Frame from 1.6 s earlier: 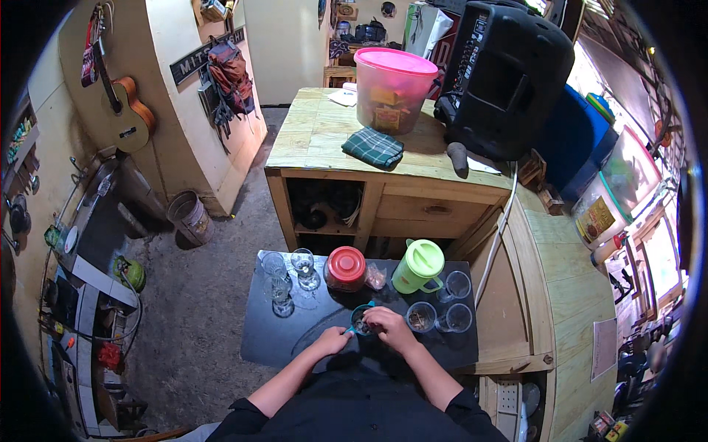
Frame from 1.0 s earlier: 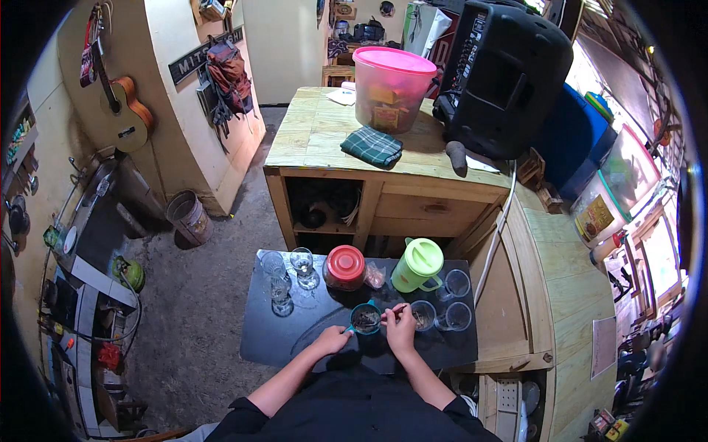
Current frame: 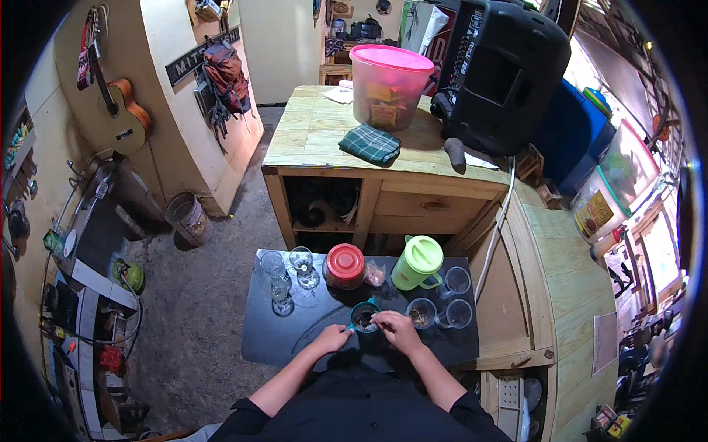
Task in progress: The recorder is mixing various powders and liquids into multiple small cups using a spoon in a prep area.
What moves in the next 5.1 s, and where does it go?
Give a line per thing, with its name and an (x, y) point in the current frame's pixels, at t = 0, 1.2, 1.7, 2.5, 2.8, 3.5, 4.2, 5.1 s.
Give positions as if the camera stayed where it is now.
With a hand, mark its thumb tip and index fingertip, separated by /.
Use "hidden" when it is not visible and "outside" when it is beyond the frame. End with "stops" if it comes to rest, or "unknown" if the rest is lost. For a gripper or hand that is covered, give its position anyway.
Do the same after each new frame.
right hand: (381, 324)/(379, 322) (384, 311)/(389, 311) (387, 312)/(389, 313) (387, 312)/(388, 315) (385, 327)/(379, 325) (387, 334)/(381, 333) (383, 337)/(376, 337) (385, 329)/(380, 327)

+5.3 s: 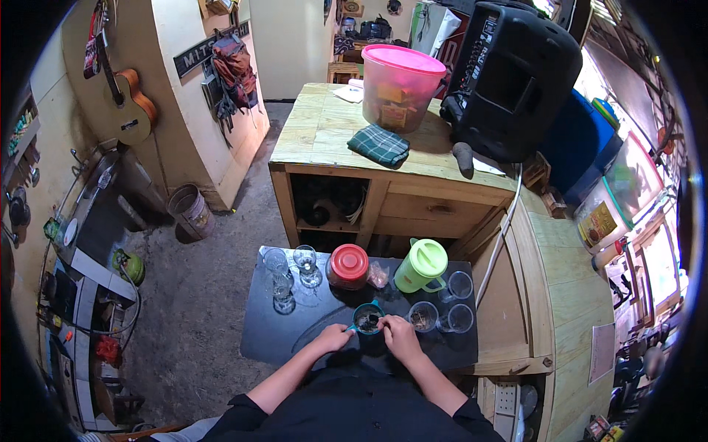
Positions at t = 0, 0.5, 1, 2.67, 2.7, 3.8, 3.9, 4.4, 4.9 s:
right hand: (384, 329)/(381, 326) (392, 312)/(397, 312) (384, 317)/(389, 317) (383, 317)/(386, 323) (384, 318)/(387, 323) (383, 320)/(385, 320) (387, 313)/(391, 313) (390, 309)/(396, 306) (385, 312)/(389, 311)

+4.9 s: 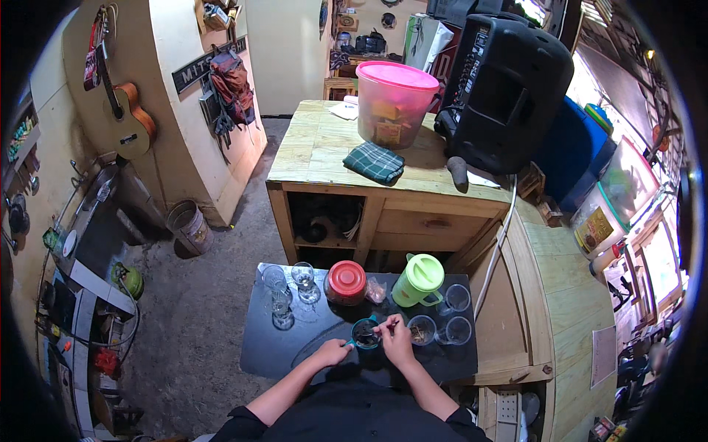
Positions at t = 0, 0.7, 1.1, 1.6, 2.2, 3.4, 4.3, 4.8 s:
right hand: (383, 326)/(387, 325) (391, 325)/(394, 325) (386, 325)/(387, 326) (386, 322)/(387, 323) (385, 324)/(386, 323) (377, 336)/(375, 334) (385, 326)/(388, 327) (385, 329)/(388, 329)

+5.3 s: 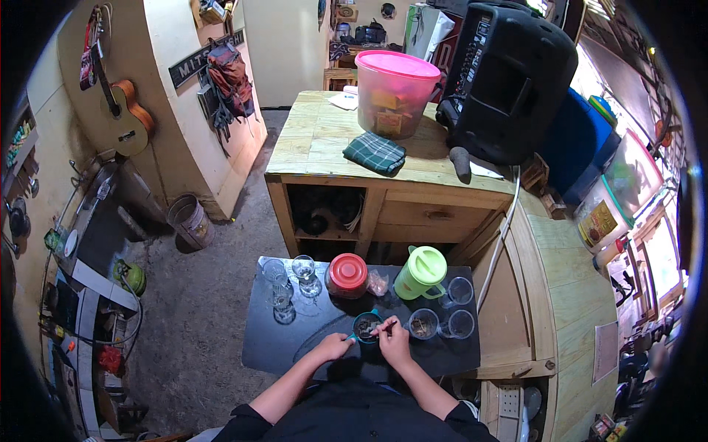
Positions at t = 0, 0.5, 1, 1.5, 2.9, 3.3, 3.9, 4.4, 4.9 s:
right hand: (382, 325)/(385, 326) (387, 321)/(390, 323) (386, 317)/(388, 318) (378, 330)/(368, 324) (386, 317)/(392, 318) (387, 321)/(391, 324) (388, 312)/(393, 318) (391, 319)/(395, 324) (387, 318)/(392, 324)

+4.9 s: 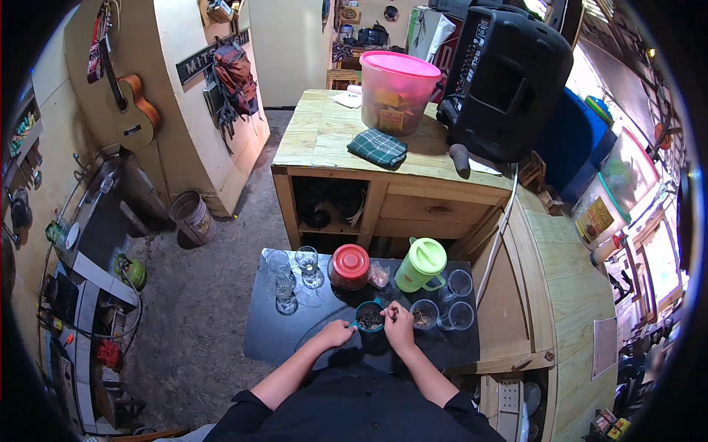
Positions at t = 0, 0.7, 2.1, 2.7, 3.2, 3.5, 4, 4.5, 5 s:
metal spoon: (385, 313) (383, 313) (382, 314) (381, 319) (375, 320) (379, 325) (378, 326) (385, 318) (383, 319)
right hand: (388, 308)/(392, 314) (387, 309)/(389, 313) (385, 311)/(390, 312) (384, 316)/(388, 320) (389, 327)/(383, 322) (382, 329)/(385, 331) (381, 331)/(381, 330) (391, 314)/(396, 323) (388, 316)/(391, 321)

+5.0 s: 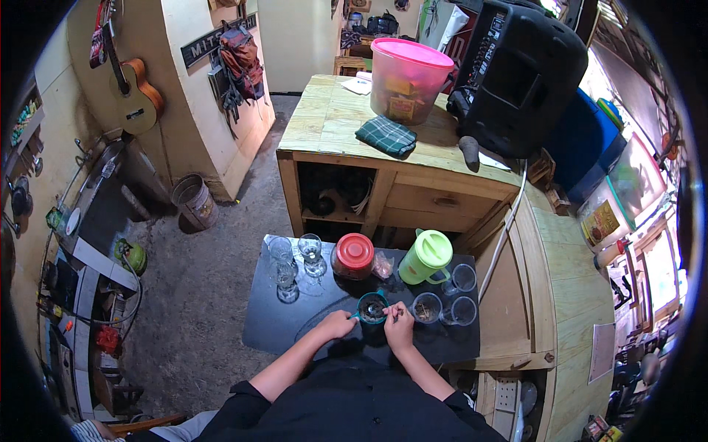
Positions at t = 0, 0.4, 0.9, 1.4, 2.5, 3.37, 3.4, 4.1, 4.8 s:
right hand: (392, 308)/(394, 314) (395, 302)/(399, 309) (392, 307)/(395, 309) (389, 301)/(392, 303) (387, 302)/(394, 302) (388, 302)/(394, 303) (389, 303)/(395, 303) (395, 299)/(398, 302) (385, 308)/(383, 304)

